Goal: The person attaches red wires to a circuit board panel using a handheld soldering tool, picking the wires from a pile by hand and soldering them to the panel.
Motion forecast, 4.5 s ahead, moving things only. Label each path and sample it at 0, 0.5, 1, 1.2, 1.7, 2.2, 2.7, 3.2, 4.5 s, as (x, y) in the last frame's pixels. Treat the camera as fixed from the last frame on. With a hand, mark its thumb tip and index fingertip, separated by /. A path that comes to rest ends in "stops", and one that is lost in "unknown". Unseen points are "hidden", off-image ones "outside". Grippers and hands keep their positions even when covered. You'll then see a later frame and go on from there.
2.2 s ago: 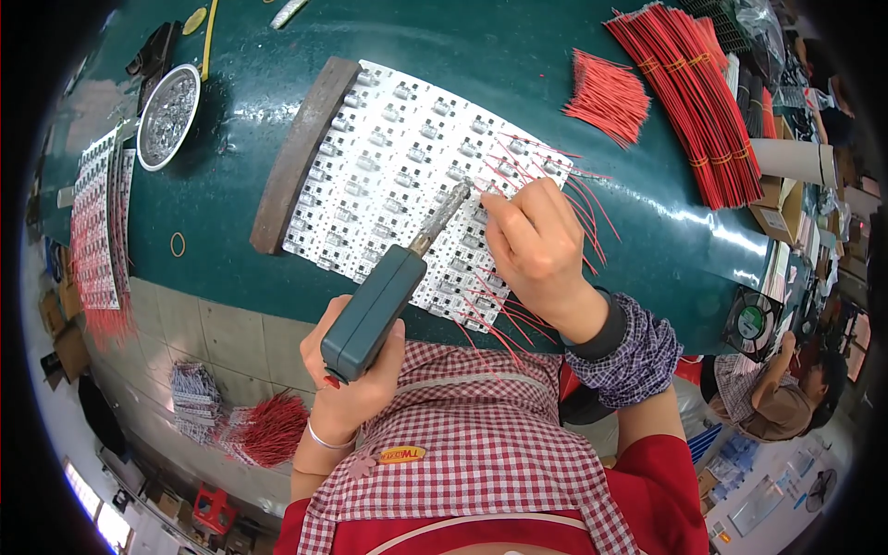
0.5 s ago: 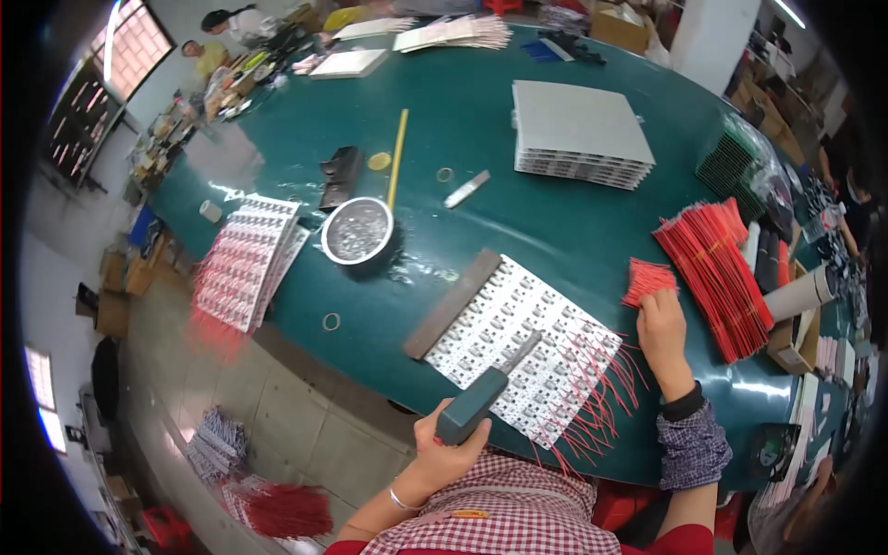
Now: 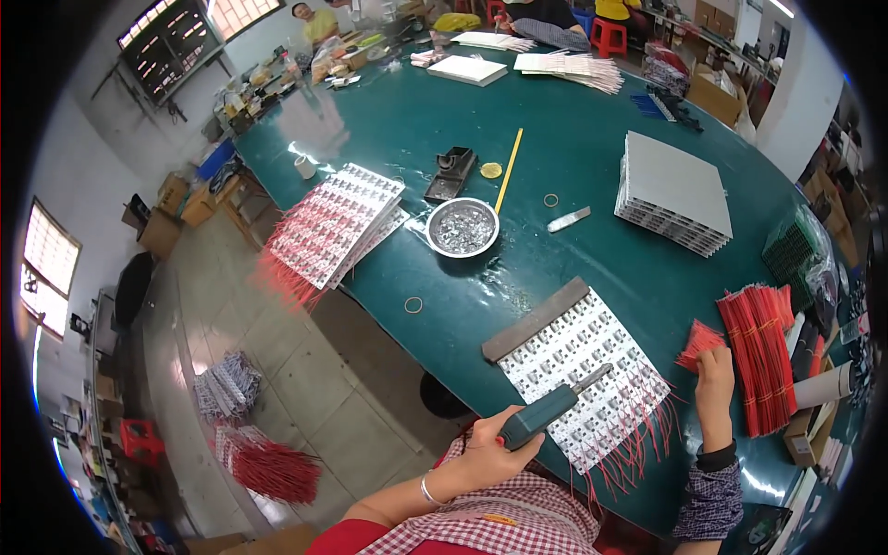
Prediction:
dark green soldering gun: (551, 407) (553, 406) (518, 401) (528, 405) (543, 412) (545, 416) (533, 419) (530, 425) (518, 431)
small bunch of short red wires: hidden hidden (654, 379) (616, 389) (611, 391) (614, 390) (611, 390) (609, 393) (602, 398)
left hand: (541, 437)/(538, 421) (544, 435)/(538, 419) (516, 437)/(509, 419) (526, 438)/(521, 420) (536, 437)/(538, 424) (533, 438)/(534, 428) (525, 443)/(527, 427) (520, 449)/(525, 433) (511, 452)/(514, 437)
right hand: (700, 364)/(701, 360) (703, 360)/(704, 360) (666, 392)/(661, 379) (627, 406)/(625, 390) (617, 414)/(617, 388) (616, 414)/(618, 389) (614, 410)/(618, 393) (618, 414)/(617, 397) (609, 415)/(608, 401)

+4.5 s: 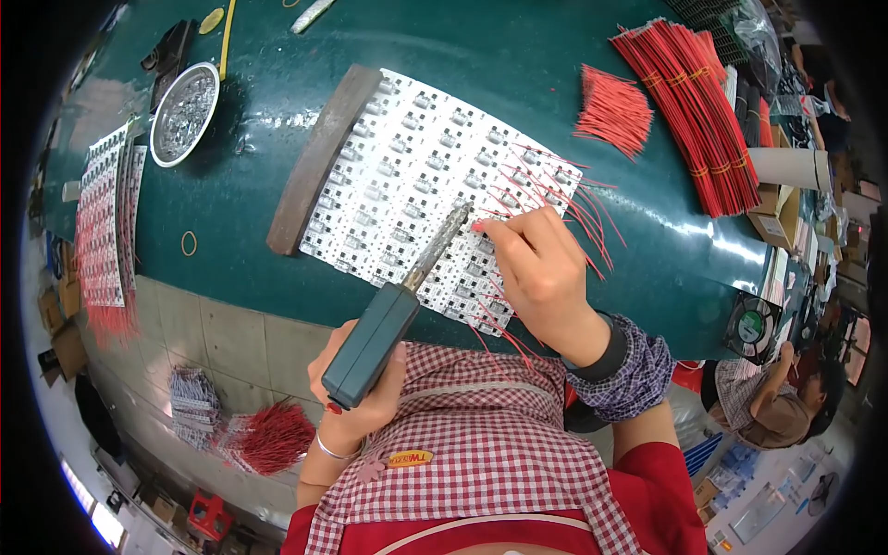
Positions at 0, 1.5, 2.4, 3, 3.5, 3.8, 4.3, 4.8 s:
dark green soldering gun: (387, 318) (382, 331) (386, 336) (381, 341) (387, 341) (392, 341) (377, 350) (375, 354)
small bunch of short red wires: (479, 222) (474, 233) (473, 233) (468, 241) (469, 240) (469, 240) (469, 242) (463, 259)
left hand: (395, 349)/(385, 330) (393, 360)/(383, 340) (392, 367)/(385, 349) (392, 368)/(381, 348) (393, 371)/(385, 352) (392, 373)/(385, 356) (386, 376)/(380, 358) (387, 381)/(377, 363)
right hand: (501, 240)/(489, 226) (503, 251)/(491, 233) (501, 253)/(488, 236) (493, 260)/(479, 247) (482, 262)/(481, 254) (481, 262)/(484, 258) (482, 260)/(487, 262) (489, 274)/(478, 262)

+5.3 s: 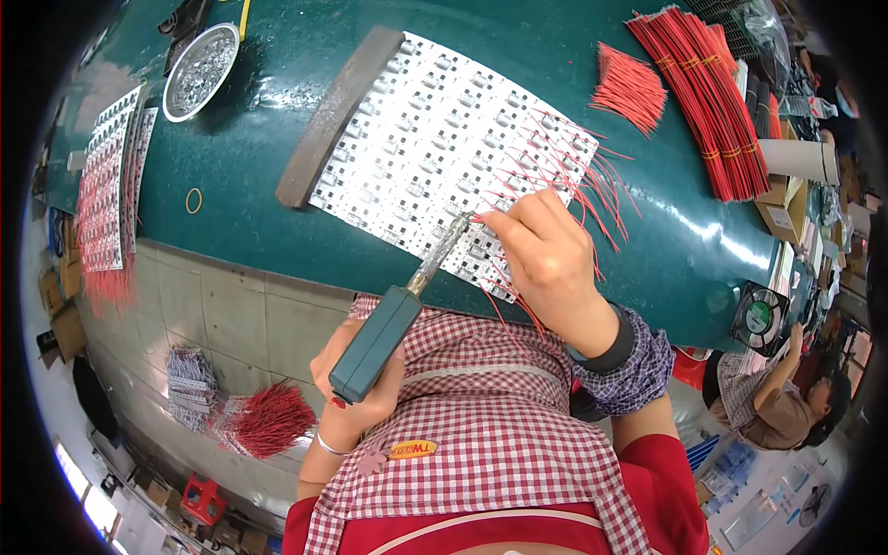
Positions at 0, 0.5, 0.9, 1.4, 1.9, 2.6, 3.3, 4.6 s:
dark green soldering gun: (391, 318) (376, 330) (377, 328) (388, 326) (380, 325) (373, 339) (384, 339) (371, 344)
small bunch of short red wires: (479, 215) (477, 216) (476, 222) (473, 223) (472, 223) (466, 241) (470, 235) (473, 224)
left hand: (394, 349)/(388, 333) (385, 356)/(381, 339) (385, 357)/(378, 338) (389, 357)/(384, 340) (384, 358)/(379, 343) (384, 366)/(374, 348) (390, 367)/(382, 352) (384, 370)/(373, 353)
right hand: (506, 229)/(492, 215) (508, 234)/(492, 217) (497, 241)/(490, 230) (491, 243)/(487, 234) (488, 245)/(486, 234) (490, 253)/(483, 243) (492, 250)/(482, 240) (486, 231)/(491, 226)

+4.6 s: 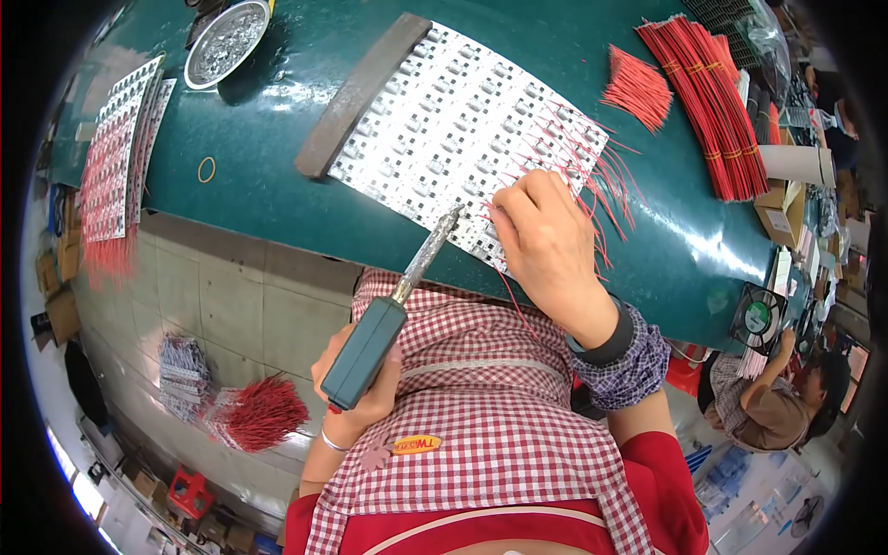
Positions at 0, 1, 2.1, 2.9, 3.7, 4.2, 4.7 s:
dark green soldering gun: (377, 326) (392, 323) (250, 385) (313, 304) (356, 323) (383, 334) (392, 335)
small bunch of short red wires: (488, 205) (478, 228) hidden hidden hidden hidden hidden
left hand: (389, 354)/(380, 334) (396, 351)/(391, 337) (302, 397)/(258, 363) (355, 340)/(323, 304) (380, 360)/(363, 335) (396, 368)/(386, 349) (394, 366)/(388, 353)
right hand: (501, 213)/(506, 208) (487, 242)/(491, 242) (513, 261)/(514, 256) (613, 107)/(619, 102) (507, 244)/(499, 234) (494, 250)/(483, 240) (501, 250)/(483, 238)

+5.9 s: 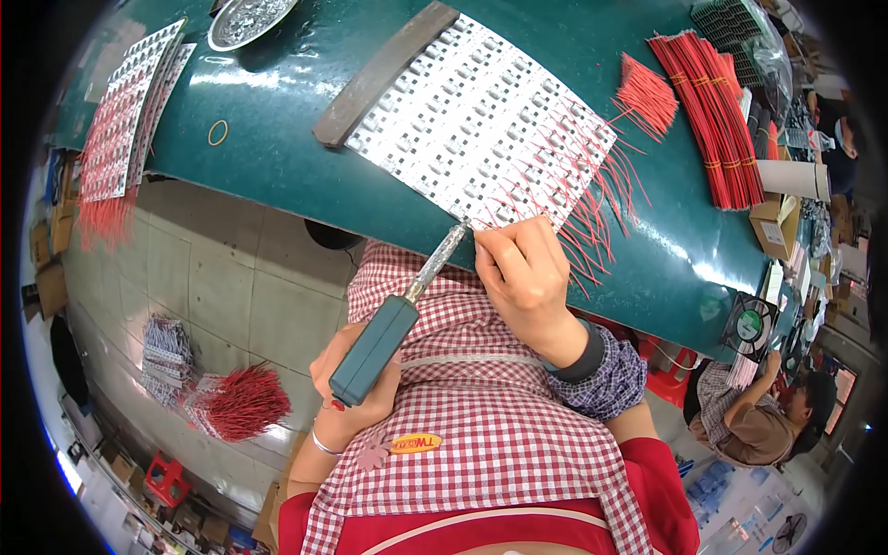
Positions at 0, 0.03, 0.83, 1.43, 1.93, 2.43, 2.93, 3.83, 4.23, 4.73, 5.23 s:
dark green soldering gun: (388, 325) (388, 325) (359, 339) (335, 317) (344, 277) (353, 251) (360, 233) (372, 228) (375, 229) (384, 228) (389, 227)
white circuit board panel: (480, 126) (480, 126) (480, 126) (487, 126) (508, 154) stops
left hand: (391, 352)/(387, 337) (391, 352)/(387, 337) (376, 361)/(367, 341) (364, 340)/(348, 310) (365, 306)/(353, 273) (372, 282)/(357, 251) (380, 269)/(362, 239) (397, 271)/(375, 245) (401, 274)/(366, 245) (411, 272)/(371, 245) (412, 270)/(396, 241)
right hand: (485, 244)/(485, 235) (485, 244)/(485, 236) (484, 248)/(484, 240) (483, 251)/(480, 241) (574, 242)/(574, 228) (617, 125)/(622, 131) (623, 124)/(631, 120) (641, 102)/(640, 100) (639, 99)/(643, 97) (649, 89)/(649, 88) (648, 92)/(648, 85)

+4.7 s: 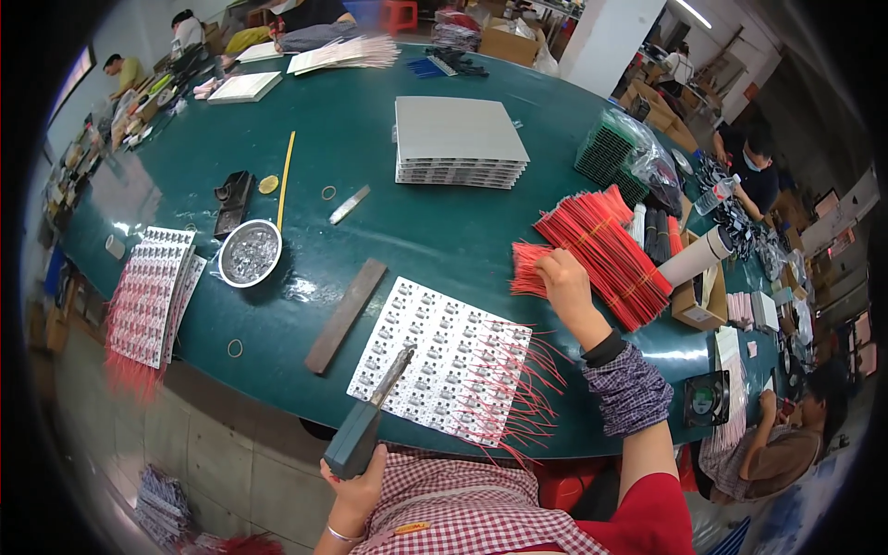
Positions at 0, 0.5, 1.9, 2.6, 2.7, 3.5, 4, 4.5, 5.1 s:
dark green soldering gun: (362, 423) (364, 423) (271, 428) (383, 374) (392, 371) (410, 367) (413, 369) stops
small bunch of short red wires: hidden (522, 264) (510, 288) (473, 314) (470, 314) (466, 316) (466, 315) (468, 315) (462, 324)
left hand: (386, 452)/(354, 435) (385, 450)/(370, 432) (333, 456)/(302, 423) (399, 410)/(383, 377) (407, 404)/(393, 377) (416, 394)/(411, 381) (416, 396)/(412, 385) stops
right hand: (540, 269)/(540, 268) (536, 276)/(533, 271) (513, 309)/(517, 304) (489, 325)/(480, 312) (486, 326)/(476, 312) (481, 328)/(476, 313) (483, 330)/(474, 311) (484, 332)/(476, 312) (475, 343)/(470, 320)

